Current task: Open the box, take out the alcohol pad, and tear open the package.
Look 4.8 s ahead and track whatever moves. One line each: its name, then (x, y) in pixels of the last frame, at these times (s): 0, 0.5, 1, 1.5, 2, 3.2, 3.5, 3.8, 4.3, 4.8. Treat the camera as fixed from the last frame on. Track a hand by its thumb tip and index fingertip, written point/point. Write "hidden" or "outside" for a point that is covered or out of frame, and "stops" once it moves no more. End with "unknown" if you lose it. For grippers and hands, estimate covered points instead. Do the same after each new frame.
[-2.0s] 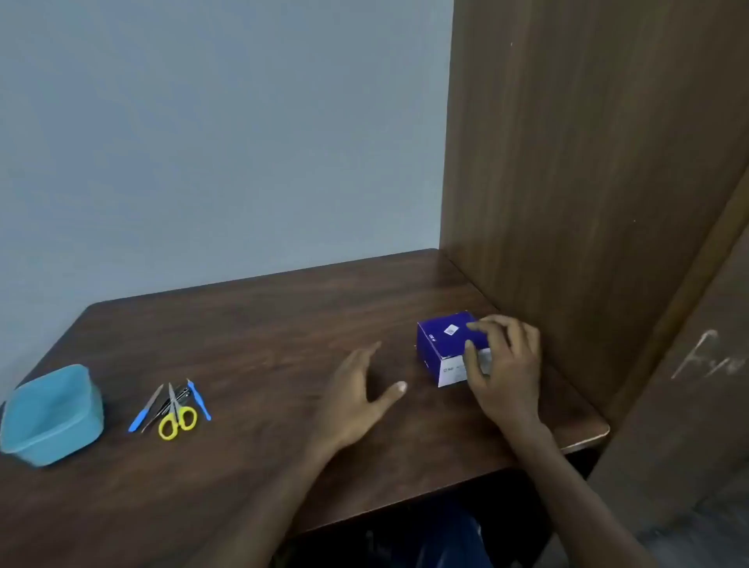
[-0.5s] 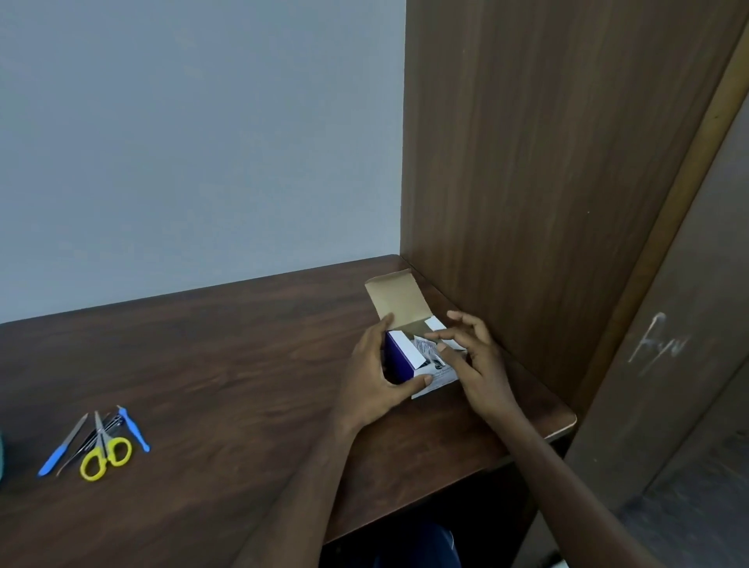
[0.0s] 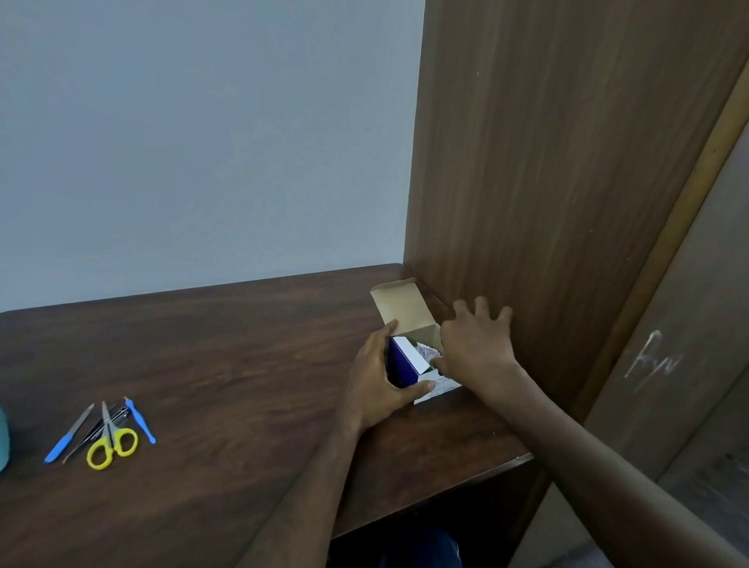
white printed alcohol pad packet: hidden (438, 347) (505, 340) (501, 342) (478, 346) (483, 347) (324, 411) (288, 326) (284, 322) (275, 315)
left hand: (437, 385)/(397, 320) (438, 384)/(397, 320) (437, 386)/(383, 309) (433, 385)/(392, 317) (433, 380)/(406, 328) (398, 345)/(383, 322) (312, 353)/(318, 348) (275, 329)/(286, 321) (286, 318)/(282, 313) (276, 312)/(273, 312)
right hand: (431, 357)/(445, 332) (444, 343)/(449, 338) (515, 353)/(505, 353) (508, 346)/(500, 352) (489, 350)/(474, 357) (496, 344)/(483, 357) (349, 390)/(354, 413) (301, 314)/(302, 334) (301, 314)/(298, 329) (296, 325)/(292, 330)

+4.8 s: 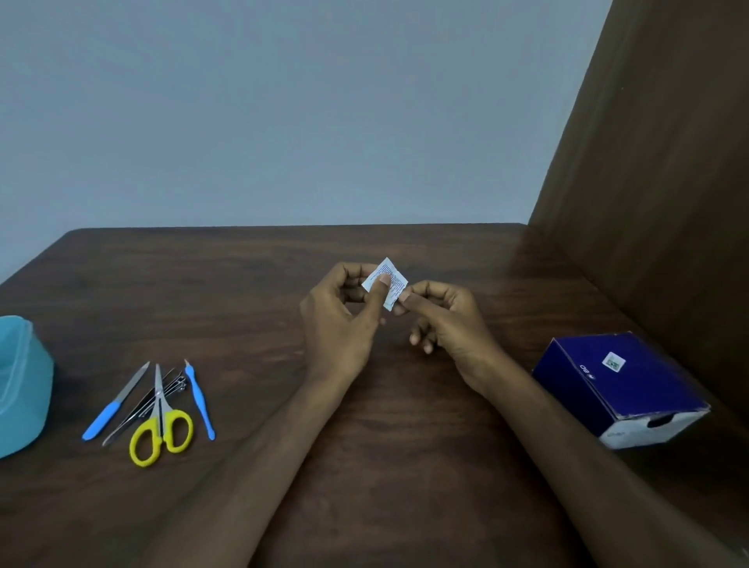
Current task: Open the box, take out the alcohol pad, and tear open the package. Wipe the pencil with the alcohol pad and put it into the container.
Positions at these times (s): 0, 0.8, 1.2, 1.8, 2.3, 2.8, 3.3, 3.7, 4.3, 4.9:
white printed alcohol pad packet: (385, 282) (417, 311) (414, 317) stops
small white alcohol pad: hidden (445, 271) (434, 274) (394, 290) (391, 298) (358, 361) (356, 361) (356, 356) (372, 284) (357, 291)
blue pencil-like tool: (199, 399) (199, 399) (199, 399) (199, 399) (199, 399) (199, 399) (233, 380) (261, 378) (330, 297) (309, 268)
left hand: (382, 275)/(377, 275) (401, 305)/(408, 304) (388, 293)/(400, 290) (393, 292)/(396, 287) (299, 319)/(301, 308) (228, 399)/(194, 394) (245, 407)/(227, 392) (223, 395)/(225, 396) (296, 321)/(305, 329) (293, 300)/(305, 288)
right hand: (403, 296)/(398, 303) (452, 285)/(449, 289) (445, 288)/(443, 294) (397, 293)/(402, 288) (395, 291)/(402, 297) (361, 361)/(371, 367) (360, 361)/(371, 364) (361, 356)/(371, 364) (377, 288)/(378, 291) (361, 291)/(368, 296)

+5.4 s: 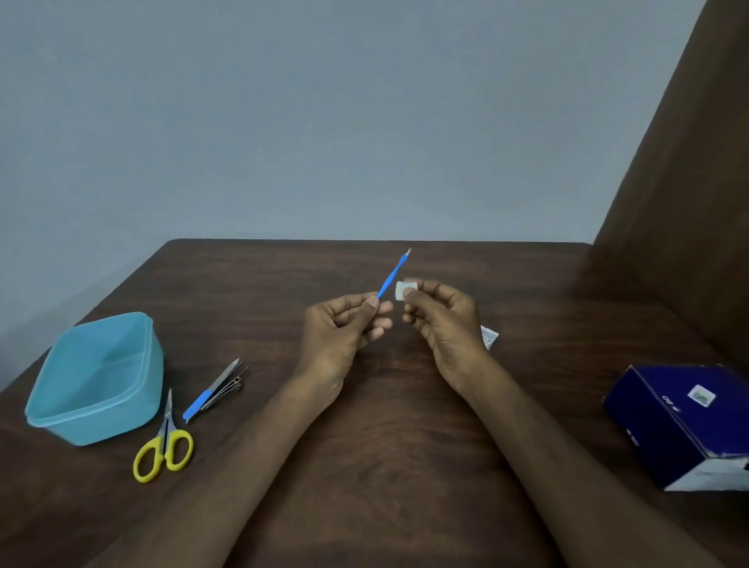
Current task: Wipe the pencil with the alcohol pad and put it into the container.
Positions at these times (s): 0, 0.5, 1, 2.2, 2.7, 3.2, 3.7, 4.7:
small white alcohol pad: (405, 290) (405, 282) (393, 299) (407, 279) (413, 276) (428, 265) (429, 266) (426, 271)
blue pencil-like tool: (392, 276) (388, 275) (405, 279) (404, 284) (404, 287) stops
left hand: (375, 302)/(379, 298) (375, 302)/(381, 299) (385, 307)/(393, 306) (380, 309)/(386, 307) (382, 309)/(387, 309) (382, 311)/(388, 316) (382, 311)/(388, 318) (384, 314)/(388, 311)
right hand: (403, 292)/(404, 285) (403, 286)/(406, 285) (394, 299)/(393, 297) (407, 280)/(397, 282) (415, 276)/(411, 282) (430, 268)/(420, 273) (428, 275)/(423, 273) (419, 279)/(418, 276)

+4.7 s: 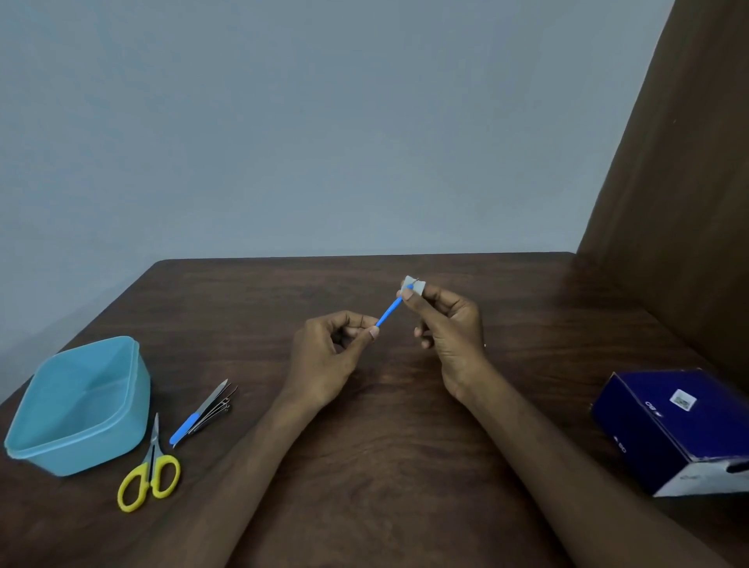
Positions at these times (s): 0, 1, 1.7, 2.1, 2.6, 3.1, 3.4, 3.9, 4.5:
small white alcohol pad: (412, 286) (395, 299) (401, 288) (397, 297) (409, 290) (391, 300) (392, 300) (397, 293) (410, 287)
right hand: (406, 294)/(405, 291) (392, 297)/(389, 306) (398, 292)/(396, 300) (394, 300)/(393, 301) (410, 288)/(406, 290) (393, 298)/(393, 302) (394, 297)/(393, 301) (401, 291)/(400, 297) (413, 284)/(410, 289)

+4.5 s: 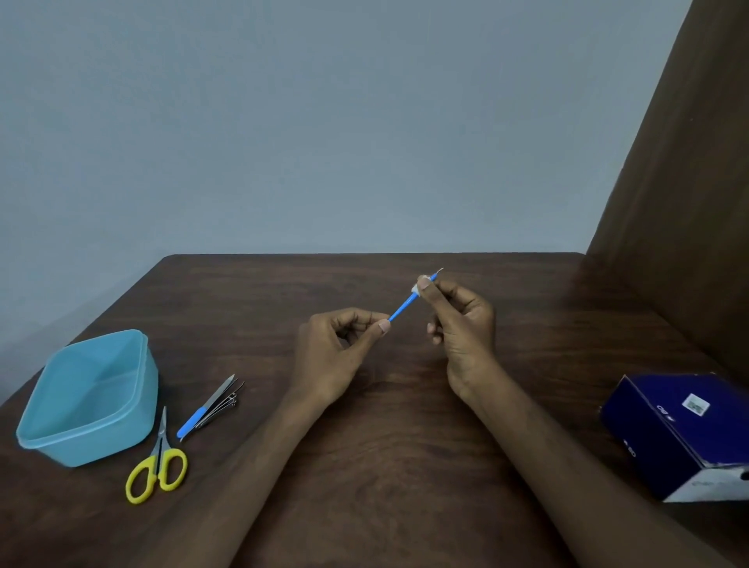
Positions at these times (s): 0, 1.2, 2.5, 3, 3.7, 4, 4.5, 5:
small white alcohol pad: (419, 287) (392, 301) (392, 314) (384, 318) (402, 316) (405, 315) (384, 319) (385, 320)
blue pencil-like tool: (412, 297) (412, 285) (363, 301) (383, 318) (376, 305) (379, 308) (394, 323) (395, 324)
left hand: (384, 323)/(386, 321) (378, 318)/(380, 323) (343, 294)/(342, 290) (359, 301)/(350, 312) (346, 296)/(348, 290) (349, 299)/(350, 298) (375, 310)/(374, 315) (371, 309)/(373, 308)
right hand: (422, 283)/(419, 289) (390, 304)/(391, 310) (389, 315)/(391, 313) (389, 321)/(388, 312) (402, 316)/(404, 310) (406, 315)/(406, 307) (389, 321)/(388, 312) (388, 322)/(390, 310)

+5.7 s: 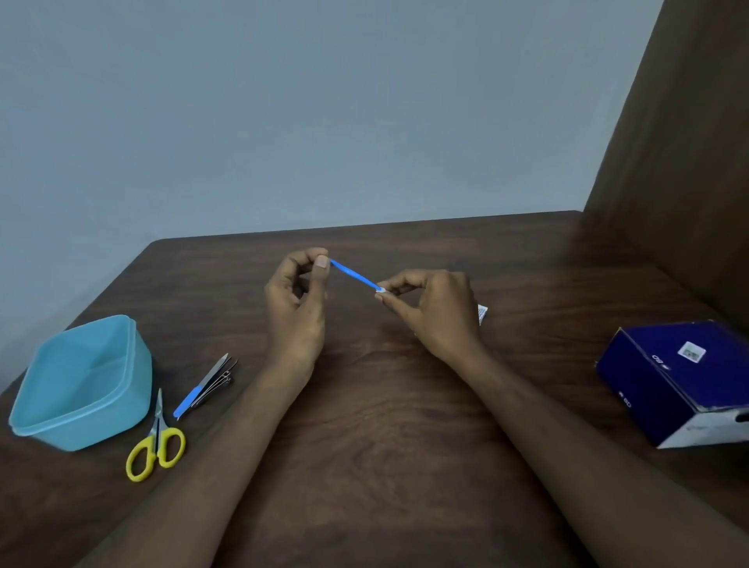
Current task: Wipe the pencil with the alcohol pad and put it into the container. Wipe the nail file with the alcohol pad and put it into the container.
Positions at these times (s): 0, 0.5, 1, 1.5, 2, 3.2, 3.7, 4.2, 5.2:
small white alcohol pad: (380, 289) (373, 295) (397, 250) (420, 242) (439, 236) (333, 343) (333, 346) (334, 344) (345, 334)
blue pencil-like tool: (353, 274) (359, 281) (394, 277) (396, 274) (386, 265) (85, 364) hidden hidden hidden
light blue plastic container: (83, 382) (83, 382) (83, 382) (83, 382) (83, 382) (83, 382) (102, 377) (113, 379) (96, 388)
blue-handled nail file: (201, 385) (201, 385) (201, 385) (201, 385) (201, 385) (201, 385) (201, 385) (201, 385) (264, 352)
left hand: (322, 260)/(326, 258) (337, 264)/(340, 264) (378, 294)/(390, 289) (377, 298)/(380, 296) (365, 291)/(368, 288) (66, 390)/(39, 390) (142, 353)/(47, 390) (124, 330)/(31, 312) (268, 375)/(237, 350)
right hand: (382, 291)/(385, 286) (372, 300)/(375, 294) (393, 258)/(396, 259) (415, 246)/(412, 250) (437, 239)/(435, 241) (332, 345)/(336, 343) (329, 347)/(332, 345) (330, 345)/(334, 344) (340, 335)/(346, 335)

